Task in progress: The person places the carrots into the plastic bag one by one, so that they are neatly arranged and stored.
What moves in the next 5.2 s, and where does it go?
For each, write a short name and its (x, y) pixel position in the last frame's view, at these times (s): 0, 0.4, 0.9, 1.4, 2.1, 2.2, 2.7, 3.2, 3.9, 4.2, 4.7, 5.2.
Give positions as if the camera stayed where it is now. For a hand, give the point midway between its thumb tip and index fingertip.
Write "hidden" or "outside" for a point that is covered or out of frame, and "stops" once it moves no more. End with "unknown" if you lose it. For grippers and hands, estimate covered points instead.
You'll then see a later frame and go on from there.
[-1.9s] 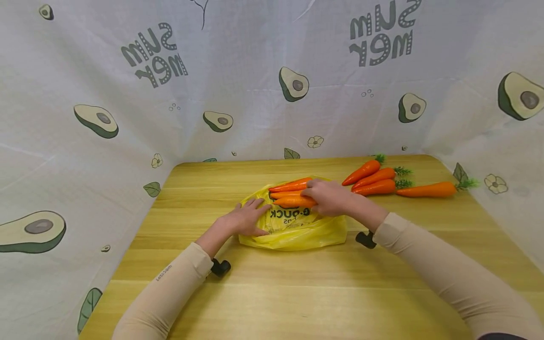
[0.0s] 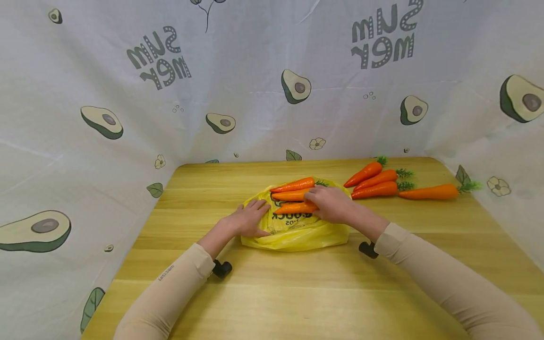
right hand: (319, 210) (318, 210) (318, 208) (325, 201) (353, 191) (358, 189) (380, 187) (393, 187) stops

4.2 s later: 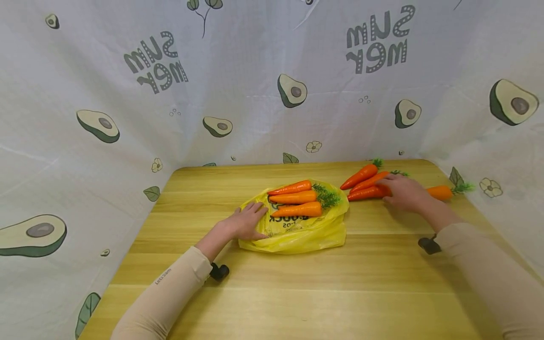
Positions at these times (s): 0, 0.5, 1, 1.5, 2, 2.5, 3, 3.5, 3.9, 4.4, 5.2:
red-orange carrot: (372, 193) (372, 193) (372, 193) (372, 192) (371, 187) (365, 184) (350, 185) (331, 191) (318, 199) (301, 206) (295, 217)
right hand: (391, 192) (391, 191) (391, 190) (391, 190) (394, 186) (389, 181) (372, 184) (355, 191) (341, 198) (327, 206) (315, 218)

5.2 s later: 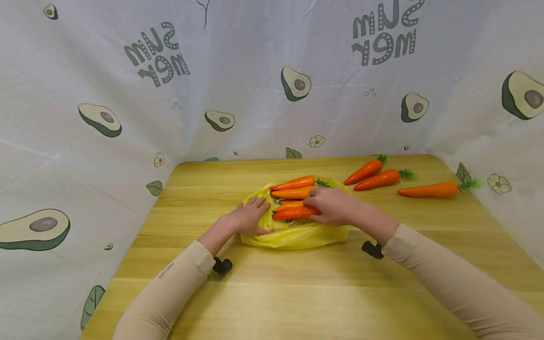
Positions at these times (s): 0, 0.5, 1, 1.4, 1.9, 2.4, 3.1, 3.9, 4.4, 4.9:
right hand: (319, 214) (319, 218) (320, 219) (318, 220) (314, 230) (320, 236) (318, 232) (320, 236) (319, 228) (315, 221)

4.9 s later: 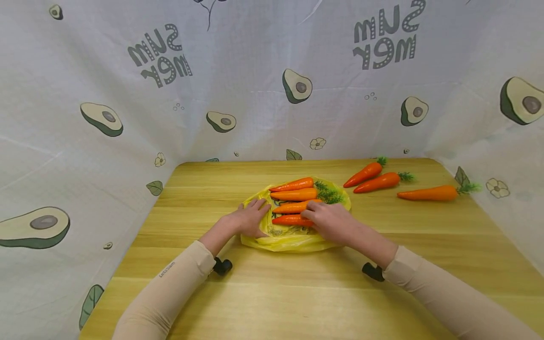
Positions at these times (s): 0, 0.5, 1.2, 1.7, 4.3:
right hand: (315, 223) (319, 222) (353, 200) (379, 193) (443, 194)

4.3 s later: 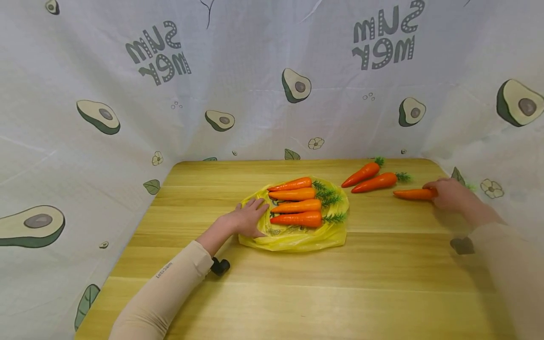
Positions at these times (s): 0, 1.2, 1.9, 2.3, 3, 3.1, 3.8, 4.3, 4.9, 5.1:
long light orange carrot: (420, 195) (398, 179) (359, 175) (337, 175) (308, 178) (304, 179) (293, 183) (289, 184) stops
right hand: (439, 194) (417, 181) (375, 178) (356, 178) (326, 180) (324, 181) (313, 182) (308, 182) (304, 184) (304, 184)

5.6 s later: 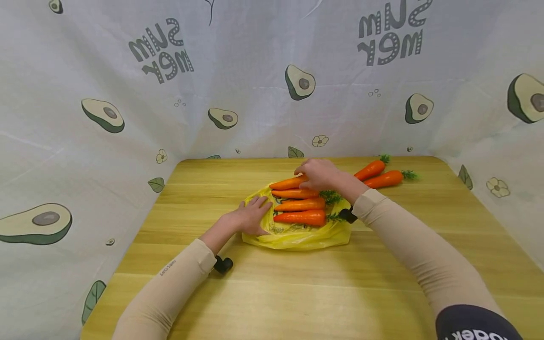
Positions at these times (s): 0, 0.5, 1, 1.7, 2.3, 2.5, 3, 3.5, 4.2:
right hand: (307, 182) (321, 172) (344, 167) (368, 170) (376, 176) (379, 178) (387, 184) (395, 186) (398, 182)

